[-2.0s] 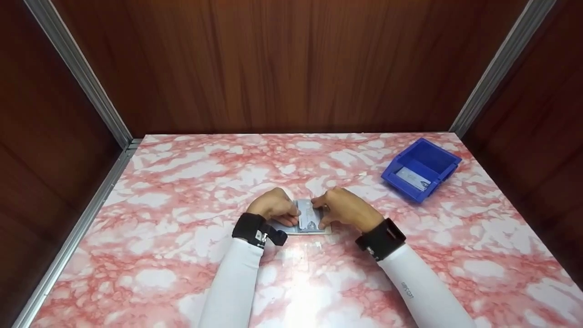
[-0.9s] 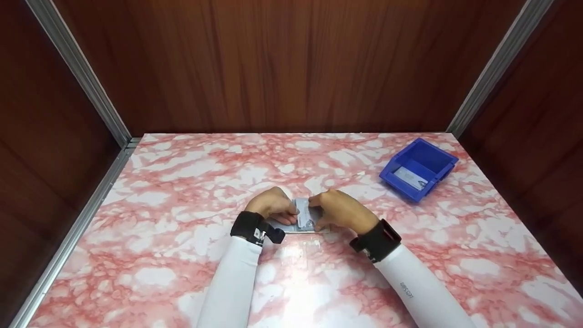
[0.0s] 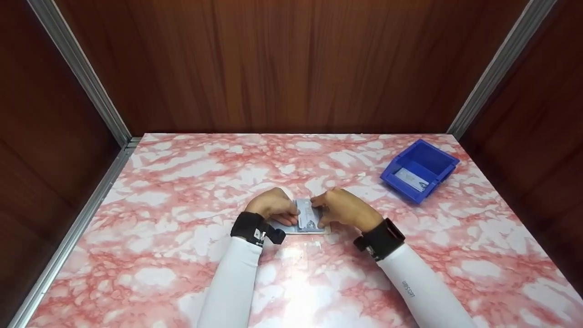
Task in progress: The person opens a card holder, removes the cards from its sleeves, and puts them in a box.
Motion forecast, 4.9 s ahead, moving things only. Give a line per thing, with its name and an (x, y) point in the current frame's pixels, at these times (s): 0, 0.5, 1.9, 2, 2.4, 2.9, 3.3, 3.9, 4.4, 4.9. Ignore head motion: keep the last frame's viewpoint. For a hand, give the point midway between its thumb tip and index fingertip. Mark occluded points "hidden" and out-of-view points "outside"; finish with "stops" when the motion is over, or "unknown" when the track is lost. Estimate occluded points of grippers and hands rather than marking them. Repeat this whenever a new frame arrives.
pale blue printed card: (307, 215) (307, 215) (305, 215) (305, 215) (304, 215) (302, 213) (301, 213) (288, 208) (292, 202) (299, 199)
left hand: (302, 212) (302, 211) (303, 212) (303, 211) (301, 211) (301, 209) (301, 208) (287, 201) (289, 196) (298, 193)

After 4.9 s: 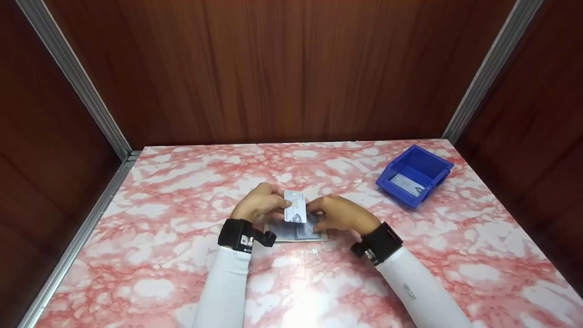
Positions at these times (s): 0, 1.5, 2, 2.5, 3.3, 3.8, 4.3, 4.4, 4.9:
pale blue printed card: (295, 207) (352, 171) (408, 165) (405, 178) (401, 181) (406, 185) stops
left hand: (294, 201) (303, 197) (302, 200) (300, 199) (300, 200) (299, 198) (299, 203) (299, 204) (296, 213)
right hand: (315, 218) (365, 162) (420, 155) (417, 169) (411, 173) (416, 166) (364, 172) (344, 183) (312, 218)

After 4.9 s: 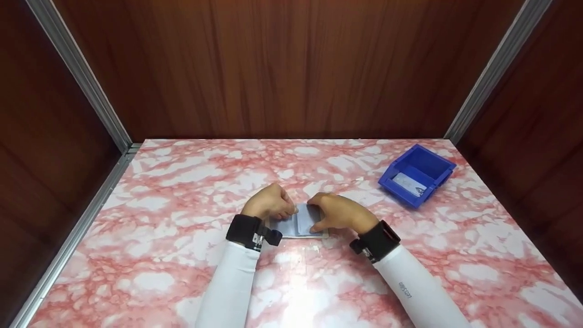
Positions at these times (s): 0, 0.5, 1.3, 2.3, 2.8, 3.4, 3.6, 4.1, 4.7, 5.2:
right hand: (313, 214) (314, 205) (316, 201) (314, 217) stops

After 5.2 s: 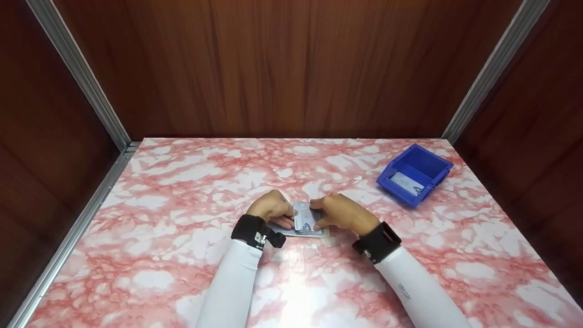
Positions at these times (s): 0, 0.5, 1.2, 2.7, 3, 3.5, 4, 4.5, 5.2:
pale blue printed card: (303, 216) (301, 217) (297, 215) (306, 190) (308, 190) (323, 179) (373, 153) (420, 152) (402, 176)
left hand: (300, 212) (299, 212) (297, 208) (304, 183) (307, 184) (309, 190) (304, 199) (300, 207) (300, 207)
right hand: (316, 216) (312, 215) (314, 217) (312, 191) (317, 182) (331, 170) (386, 148) (433, 146) (413, 174)

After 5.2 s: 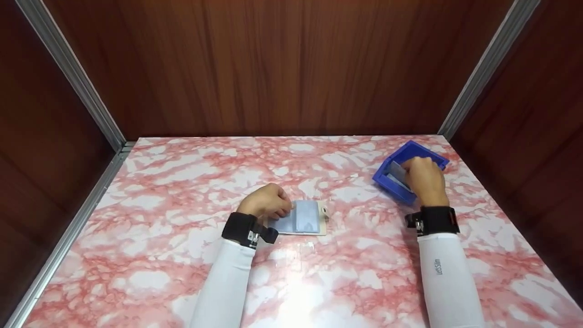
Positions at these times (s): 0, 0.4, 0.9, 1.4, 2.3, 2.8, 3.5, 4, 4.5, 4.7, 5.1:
left hand: (296, 206) (295, 205) (295, 206) (295, 206) (293, 206) (293, 206) (294, 206) (285, 198) (280, 195) (281, 195) (286, 201)
right hand: (409, 170) (404, 172) (407, 172) (408, 175) (332, 182) (310, 210) (315, 197) (310, 194) (291, 217) (291, 220) (288, 222)

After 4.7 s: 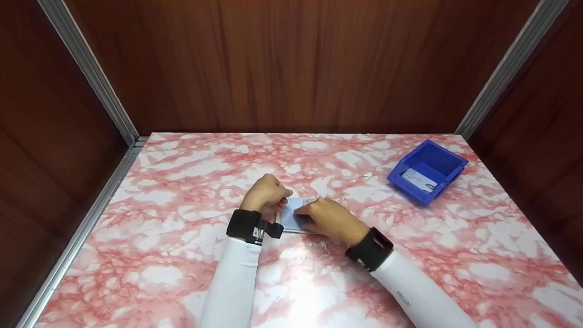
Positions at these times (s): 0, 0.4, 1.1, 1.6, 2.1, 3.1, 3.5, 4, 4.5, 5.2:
pale blue printed card: hidden hidden (317, 216) (317, 215) (317, 214) (315, 215) (314, 214) (311, 213) (311, 214) (303, 213)
left hand: (294, 193) (299, 199) (309, 206) (312, 204) (312, 206) (310, 206) (308, 206) (305, 207) (308, 207) (300, 204)
right hand: (303, 219) (301, 221) (329, 212) (329, 213) (329, 212) (328, 211) (328, 211) (330, 209) (325, 212) (325, 213)

